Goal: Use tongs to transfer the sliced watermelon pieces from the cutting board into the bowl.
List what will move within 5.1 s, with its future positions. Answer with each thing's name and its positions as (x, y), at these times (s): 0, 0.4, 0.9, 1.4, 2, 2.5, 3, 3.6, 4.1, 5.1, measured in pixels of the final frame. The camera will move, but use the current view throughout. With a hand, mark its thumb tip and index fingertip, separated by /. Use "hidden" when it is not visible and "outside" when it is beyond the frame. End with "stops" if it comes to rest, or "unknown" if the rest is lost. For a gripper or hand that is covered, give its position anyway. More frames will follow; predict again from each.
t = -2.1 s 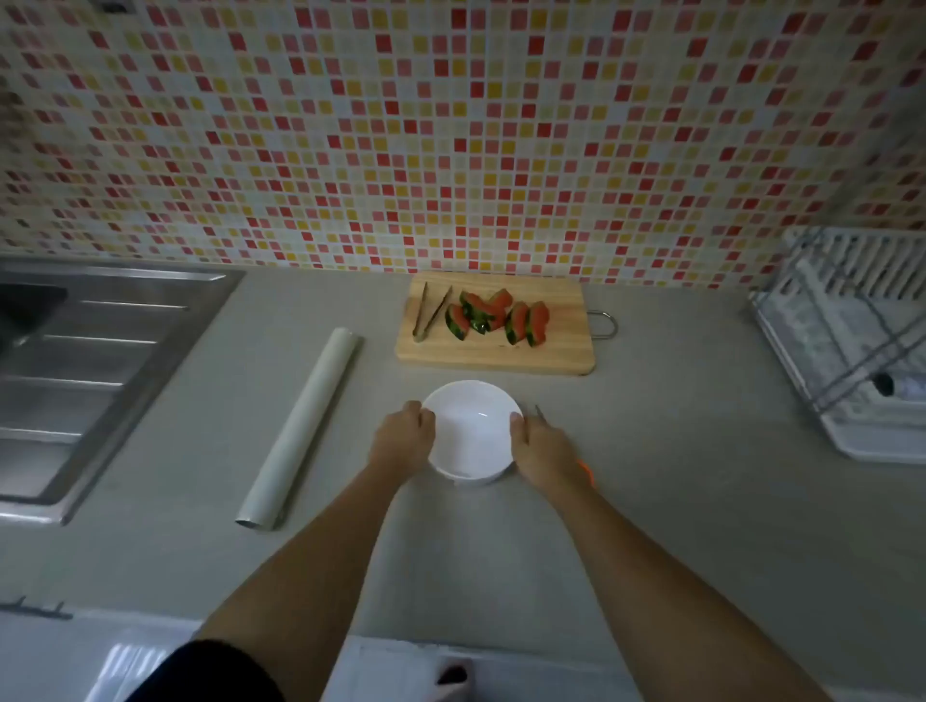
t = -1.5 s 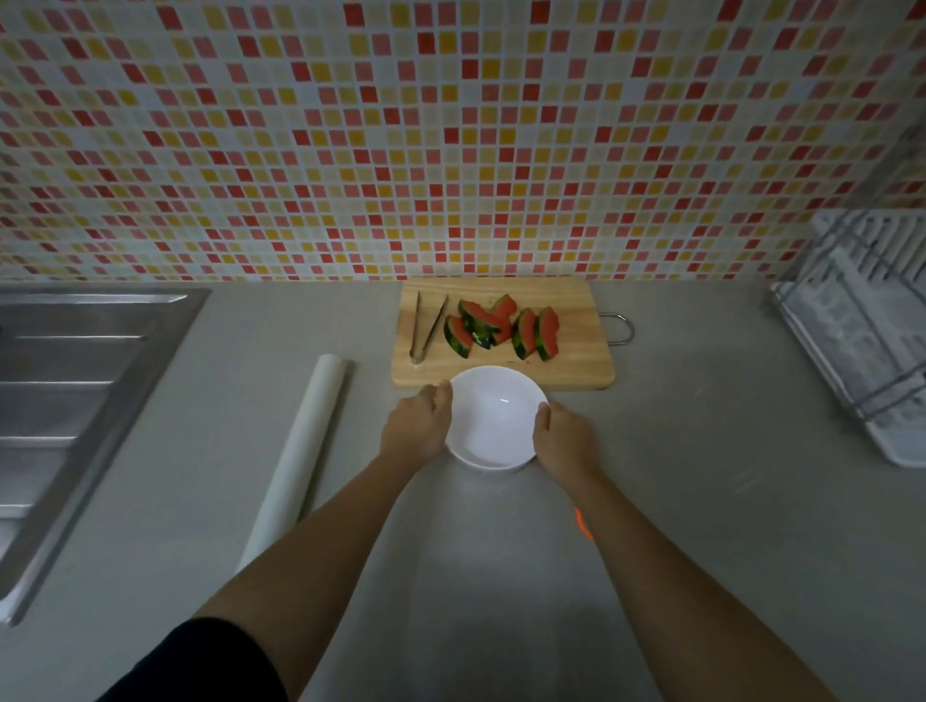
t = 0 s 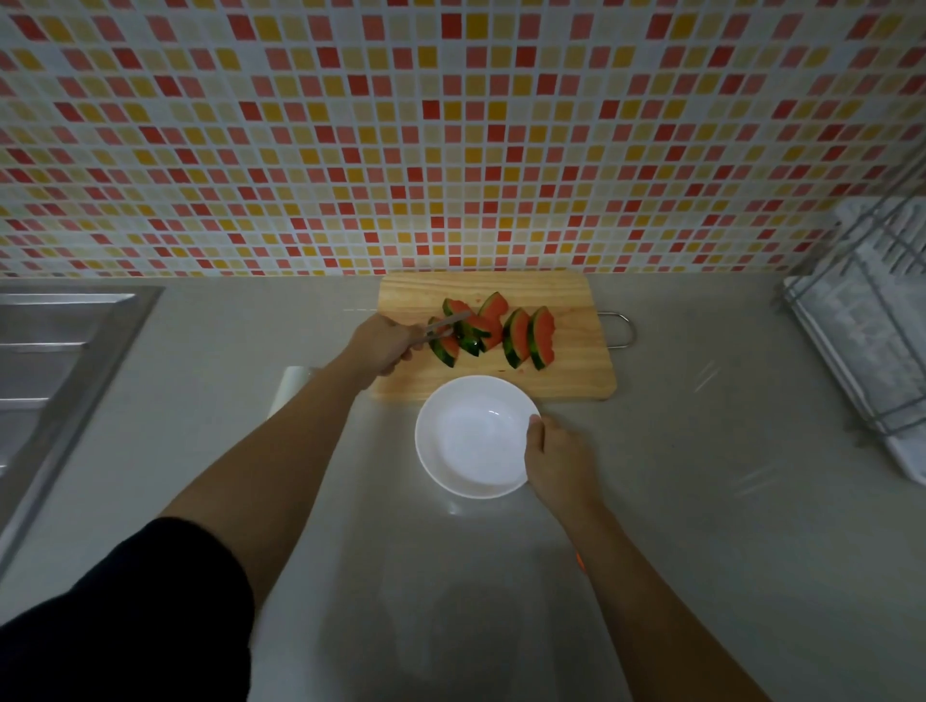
metal tongs: (441, 326) (439, 326) (441, 445) (445, 314) (463, 301) (476, 328) (471, 314) (432, 422) (472, 341) (445, 329)
watermelon slice: (462, 314) (467, 301) (457, 445) stops
watermelon slice: (492, 318) (492, 318) (492, 318) (492, 318) (492, 318) (510, 341) (502, 329) (474, 437) (471, 448) (471, 448)
watermelon slice: (517, 337) (517, 337) (517, 337) (517, 337) (517, 337) (517, 337) (517, 337) (517, 337) (517, 337) (489, 323)
left hand: (424, 325)/(421, 349) (413, 331)/(408, 354) (421, 426)/(396, 448) (428, 311)/(409, 345) (450, 298)/(436, 313) (458, 323)/(438, 337) (448, 310)/(432, 320) (414, 413)/(397, 438) (452, 331)/(432, 359) (423, 327)/(414, 347)

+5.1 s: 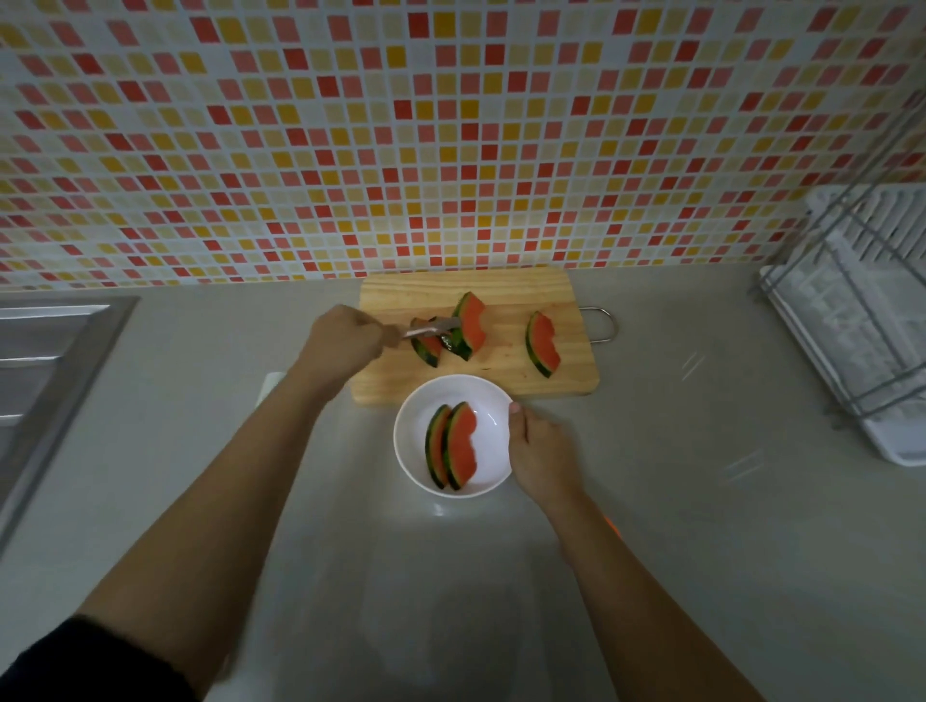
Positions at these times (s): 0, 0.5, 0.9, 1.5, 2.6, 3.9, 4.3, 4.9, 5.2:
metal tongs: (425, 329) (441, 448) (475, 342) (518, 341) (458, 456) (436, 435) (406, 368) (410, 340) (395, 346)
watermelon slice: (469, 321) (477, 440) (461, 447) stops
watermelon slice: (543, 343) (543, 343) (543, 343) (547, 341) (486, 446) (477, 451) stops
small watermelon slice: (425, 344) (425, 344) (425, 344) (425, 344) (425, 344) (425, 344) (425, 344) (439, 330) (436, 329)
left hand: (403, 327)/(394, 348) (431, 438)/(409, 458) (459, 331)/(446, 362) (490, 338)/(478, 343) (439, 433)/(412, 448) (427, 423)/(423, 428) (385, 366)/(370, 395) (389, 344)/(384, 361) (377, 350)/(379, 364)
right hand: (517, 402)/(506, 429) (516, 402)/(506, 425) (516, 402)/(509, 432) (516, 404)/(517, 443) (525, 399)/(508, 432) (516, 400)/(507, 438) (515, 400)/(508, 445) stops

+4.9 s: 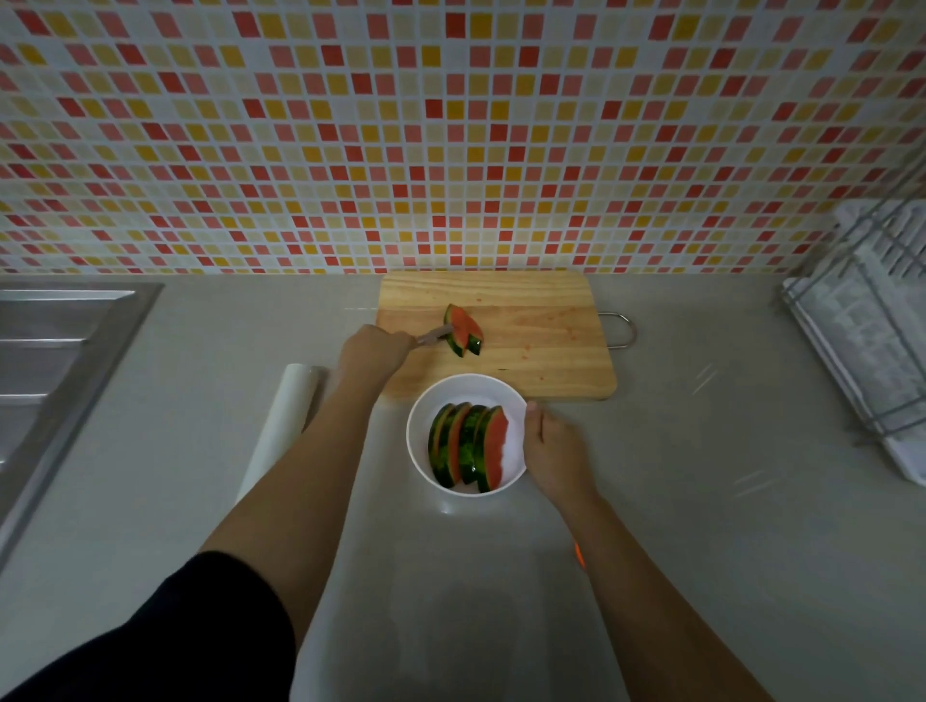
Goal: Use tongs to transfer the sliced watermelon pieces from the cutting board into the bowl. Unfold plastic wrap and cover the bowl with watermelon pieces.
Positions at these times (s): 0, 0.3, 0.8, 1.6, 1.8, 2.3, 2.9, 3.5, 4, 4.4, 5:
white bowl: (469, 434) (469, 434) (473, 434) (471, 435) (469, 434) (472, 434) (470, 434) (473, 438) (476, 451) (481, 494) (490, 495)
metal tongs: (430, 337) (416, 343) (481, 448) (463, 327) (459, 328) (457, 443) (416, 309) (414, 312) (410, 326) stops
roll of plastic wrap: (273, 446) (273, 446) (273, 446) (273, 446) (273, 446) (273, 446) (273, 446) (273, 446) (273, 446) (273, 446) (258, 511)
small watermelon slice: (457, 329) (455, 328) (510, 445) (508, 462) stops
small watermelon slice: (473, 339) (473, 339) (473, 339) (477, 329) (479, 329) (503, 439) (523, 461) stops
left hand: (408, 341)/(403, 357) (397, 346)/(398, 360) (460, 427)/(433, 443) (437, 330)/(431, 340) (429, 328)/(425, 337) (436, 433)/(419, 448) (403, 320)/(396, 353) (425, 333)/(398, 334) (416, 400)/(420, 437) (419, 444)/(420, 478) (275, 452)/(270, 474)
right hand: (530, 403)/(523, 450) (533, 402)/(523, 448) (536, 402)/(519, 445) (533, 404)/(529, 452) (534, 403)/(528, 451) (538, 402)/(520, 440) (534, 402)/(523, 446) (533, 405)/(529, 450) (538, 413)/(530, 457) (544, 449)/(533, 477) (552, 445)/(540, 441)

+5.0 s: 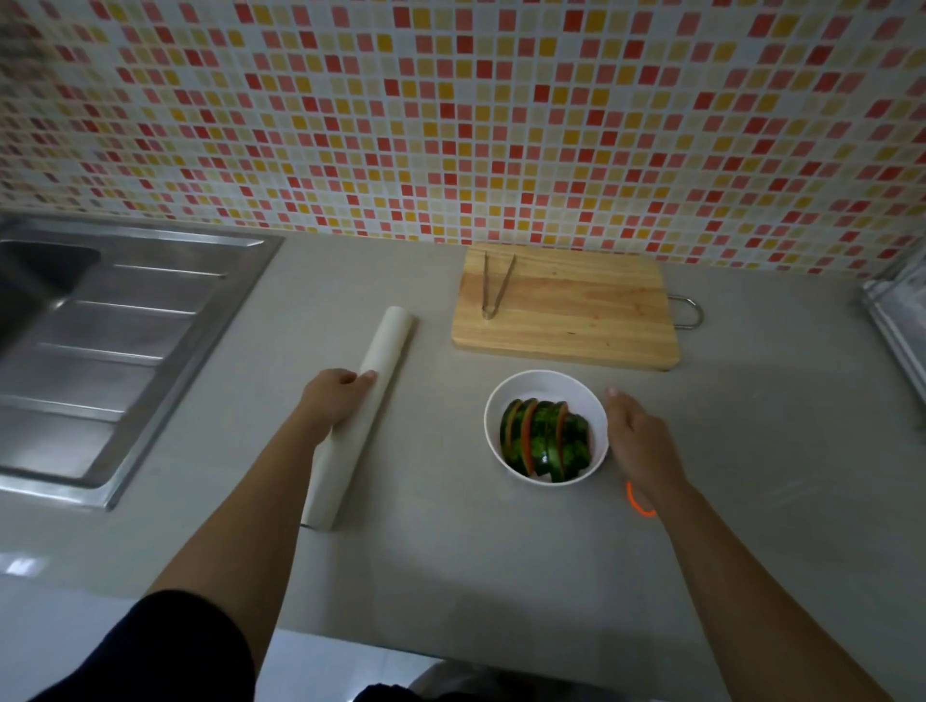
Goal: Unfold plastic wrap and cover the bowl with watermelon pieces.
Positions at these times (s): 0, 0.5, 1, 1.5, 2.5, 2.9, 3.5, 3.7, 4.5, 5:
roll of plastic wrap: (356, 417) (531, 342) (633, 341) (691, 344) (758, 339) (711, 325) (682, 293) (673, 288) (663, 234) (643, 215)
left hand: (374, 372)/(365, 393) (513, 303)/(511, 309) (573, 309)/(561, 299) (577, 308)/(565, 292) (582, 328)/(571, 303) (573, 317)/(560, 291) (560, 306)/(559, 283) (556, 302)/(559, 280) (558, 245)/(564, 236) (549, 204)/(561, 210)
right hand: (617, 392)/(603, 394) (580, 291)/(573, 281) (608, 235)/(606, 237) (633, 218)/(621, 231) (673, 169)/(657, 173) (682, 156)/(675, 156) (724, 184)/(682, 198) (614, 249)/(612, 253) (604, 300)/(594, 296) (585, 327)/(580, 324)

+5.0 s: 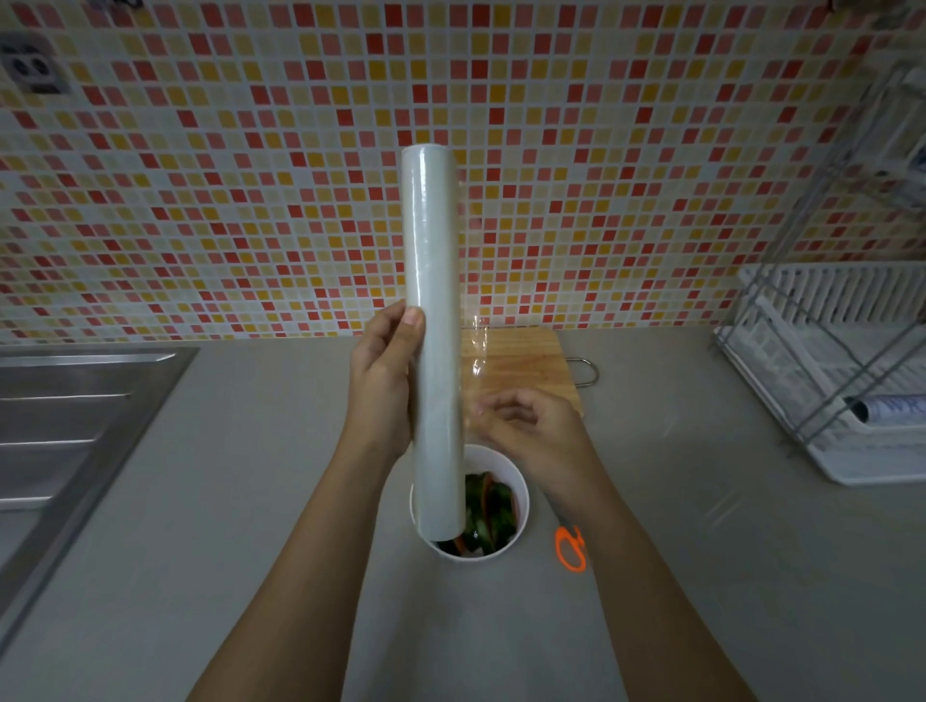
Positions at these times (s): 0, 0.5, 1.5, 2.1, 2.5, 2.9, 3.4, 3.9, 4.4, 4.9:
roll of plastic wrap: (435, 344) (432, 323) (444, 447) (460, 488) (462, 493) (453, 475) (457, 490) (459, 501) (473, 499) (476, 503)
left hand: (422, 311)/(436, 313) (416, 290)/(432, 294) (458, 390)/(453, 386) (460, 421)/(461, 425) (460, 424)/(461, 426) (445, 409)/(452, 409) (480, 446)/(451, 453) (464, 450)/(437, 434) (485, 454)/(451, 433) (487, 454)/(456, 435)
right hand: (467, 408)/(467, 405) (457, 458)/(462, 449) (494, 385)/(472, 412) (530, 404)/(493, 432) (512, 361)/(505, 377) (501, 433)/(489, 460) (524, 449)/(511, 467) (538, 461)/(528, 480) (548, 467)/(530, 473) (498, 395)/(484, 424)

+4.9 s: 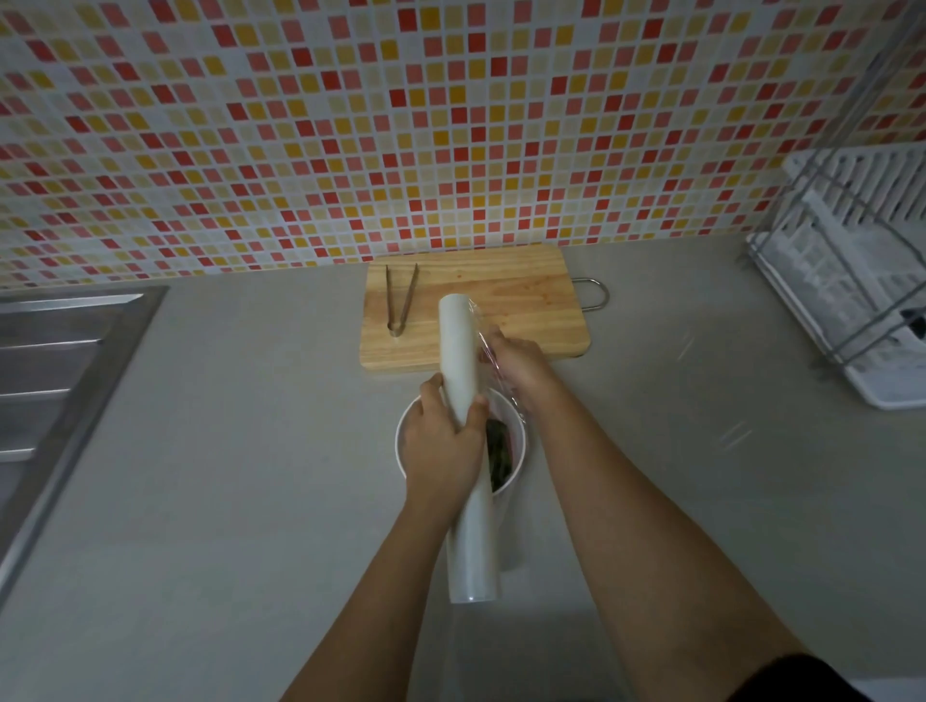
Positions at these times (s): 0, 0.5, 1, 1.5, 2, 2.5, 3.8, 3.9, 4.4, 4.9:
roll of plastic wrap: (466, 446) (461, 457) (465, 461) (468, 462) (472, 461) (462, 463) (452, 464) (451, 464) (449, 463) (443, 469)
left hand: (477, 393)/(442, 373) (471, 404)/(439, 382) (473, 407)/(444, 389) (479, 406)/(449, 386) (484, 413)/(452, 388) (465, 417)/(430, 389) (467, 425)/(438, 396) (465, 424)/(436, 395) (462, 423)/(433, 394) (447, 424)/(421, 396)
right hand: (492, 325)/(476, 358) (516, 355)/(503, 359) (520, 403)/(512, 425) (513, 399)/(503, 408) (519, 402)/(502, 419) (509, 400)/(491, 393) (529, 473)/(470, 488) (532, 469)/(481, 495) (523, 471)/(490, 492) (541, 458)/(509, 493)

